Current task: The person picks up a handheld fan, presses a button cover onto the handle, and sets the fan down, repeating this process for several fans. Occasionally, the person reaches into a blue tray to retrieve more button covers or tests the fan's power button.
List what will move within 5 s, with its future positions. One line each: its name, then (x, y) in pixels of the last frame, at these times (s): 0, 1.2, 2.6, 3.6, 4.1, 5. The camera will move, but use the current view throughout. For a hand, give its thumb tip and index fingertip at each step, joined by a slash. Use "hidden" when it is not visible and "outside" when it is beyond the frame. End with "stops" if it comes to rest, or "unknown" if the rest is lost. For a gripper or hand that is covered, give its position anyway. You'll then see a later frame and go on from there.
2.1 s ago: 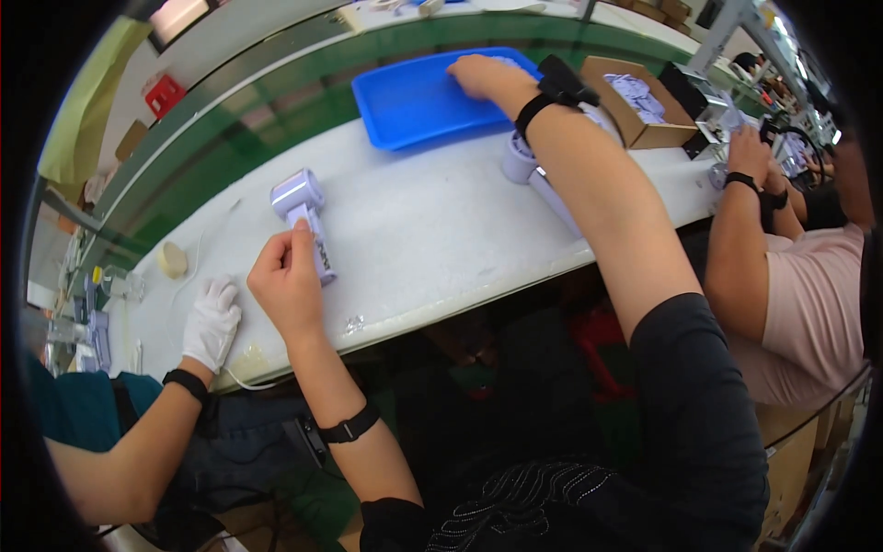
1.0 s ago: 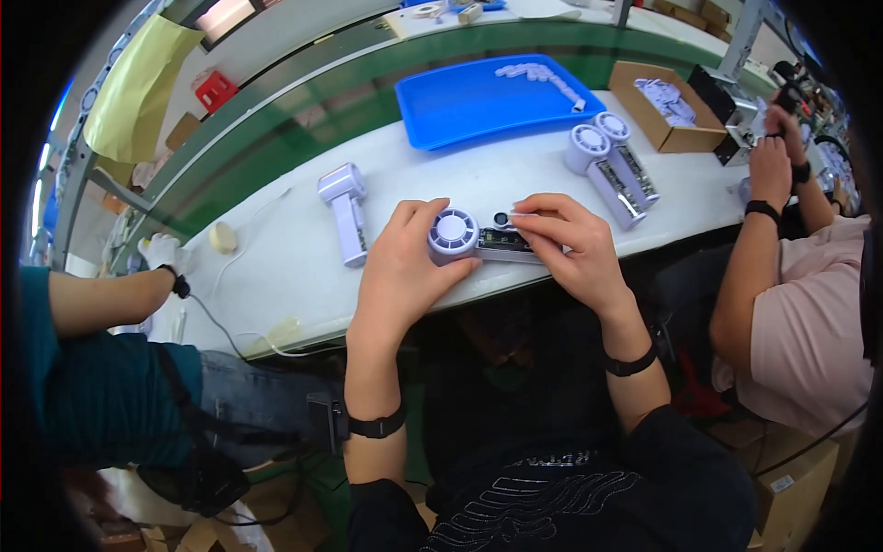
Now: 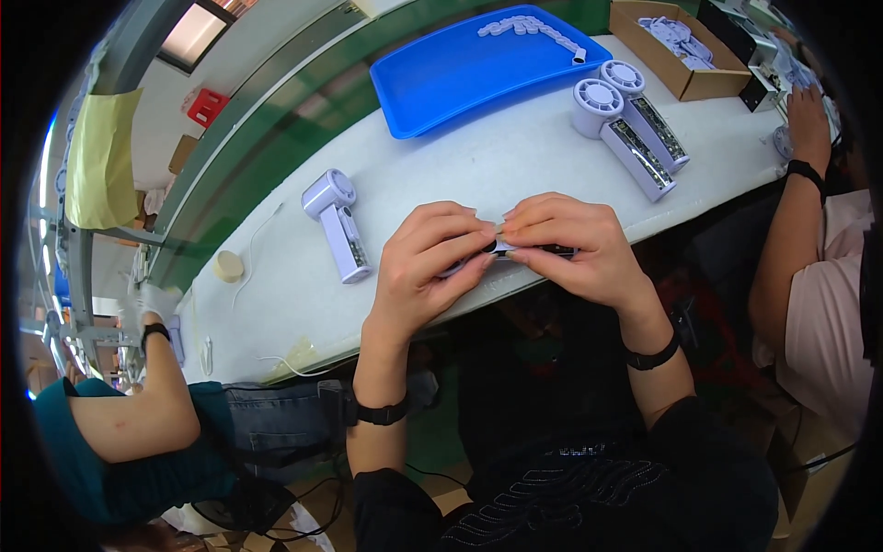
lavender handheld fan: (494, 253) (511, 261) (492, 299) (493, 326) (499, 323) (288, 313)
small lavender button cover: (502, 244) (513, 243) (505, 342) (514, 358) (522, 344) (308, 327)
left hand: (488, 253)/(490, 233) (482, 254)/(486, 226) (493, 317)/(496, 269) (499, 373)/(525, 319) (510, 366)/(514, 303) (298, 302)/(292, 278)
right hand: (521, 253)/(513, 238) (534, 264)/(520, 226) (493, 355)/(503, 306) (489, 387)/(496, 362) (499, 383)/(509, 349) (490, 384)/(485, 343)

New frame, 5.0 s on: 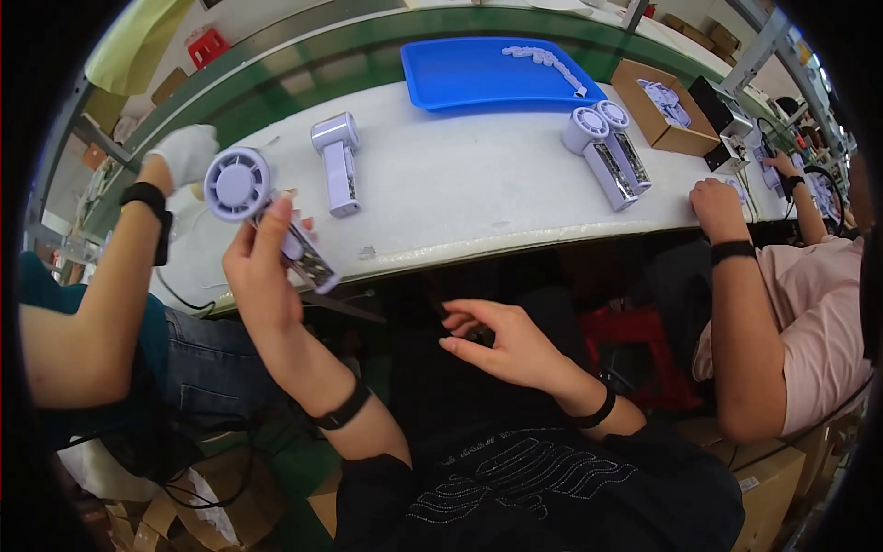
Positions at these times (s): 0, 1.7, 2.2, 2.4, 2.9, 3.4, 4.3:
lavender handheld fan: (599, 156) (476, 180) (460, 182) (468, 178) (461, 182) stops
small lavender button cover: (287, 239) (270, 217) stops
small lavender button cover: hidden hidden hidden hidden (514, 89) (542, 158) (546, 142)
left hand: (290, 207)/(282, 192) (469, 196)/(453, 154) (457, 203)/(416, 159) (465, 201)/(422, 154) (220, 204)/(239, 228) (273, 226)/(274, 233) (269, 233)/(266, 227)
right hand: (447, 343)/(446, 305) (570, 85)/(570, 84) (575, 91)/(576, 81) (575, 78)/(577, 72) (522, 78)/(519, 72) (554, 149)/(547, 138) (549, 158)/(553, 142)

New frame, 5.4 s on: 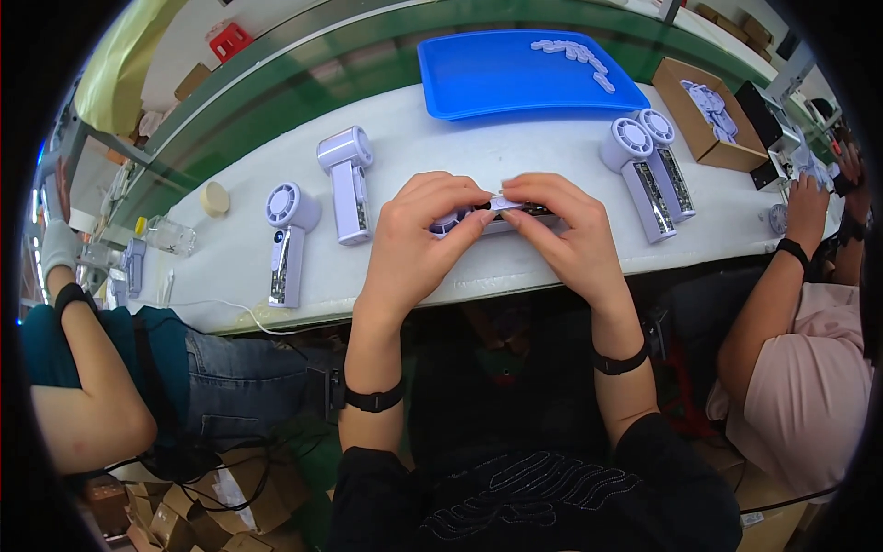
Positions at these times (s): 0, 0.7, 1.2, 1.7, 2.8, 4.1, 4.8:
lavender handheld fan: (486, 217) (485, 219) (487, 221) (492, 219) (266, 196) (239, 236) hidden
lavender handheld fan: (639, 177) (639, 177) (639, 177) (639, 177) (639, 177) (498, 236) (505, 235)
small lavender button cover: hidden hidden hidden hidden hidden (528, 201) (514, 221)
left hand: (483, 218)/(482, 198) (484, 232)/(490, 204) (485, 234)/(486, 202) (487, 238)/(489, 205) (279, 204)/(234, 206) (484, 245)/(458, 191) (495, 235)/(503, 216)
right hand: (518, 213)/(508, 197) (524, 216)/(515, 200) (527, 218)/(518, 201) (520, 235)/(517, 200) (571, 66)/(574, 58) (543, 212)/(540, 186) (530, 235)/(526, 214)

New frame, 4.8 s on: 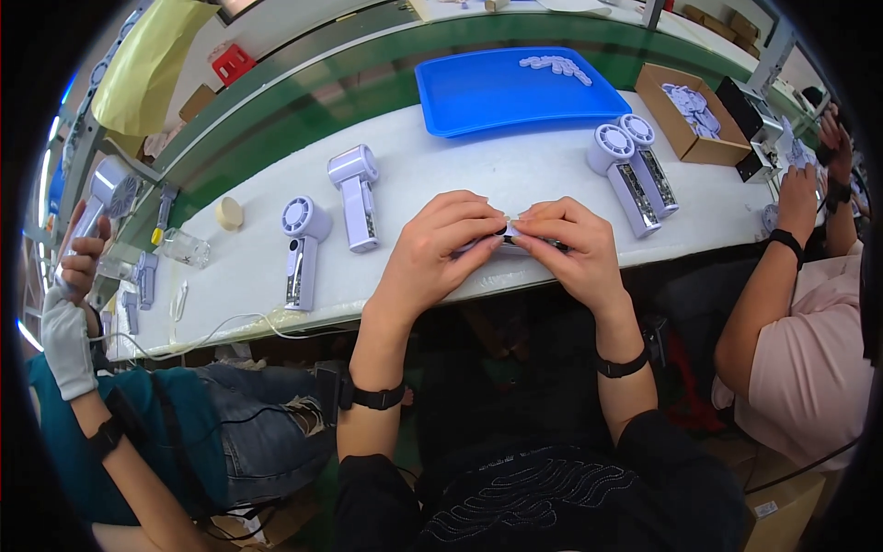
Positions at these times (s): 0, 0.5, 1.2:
left hand: (492, 240)/(498, 222) (493, 245)/(498, 225) (503, 246)/(475, 194)
right hand: (525, 239)/(519, 220) (524, 249)/(524, 226) (536, 258)/(541, 224)

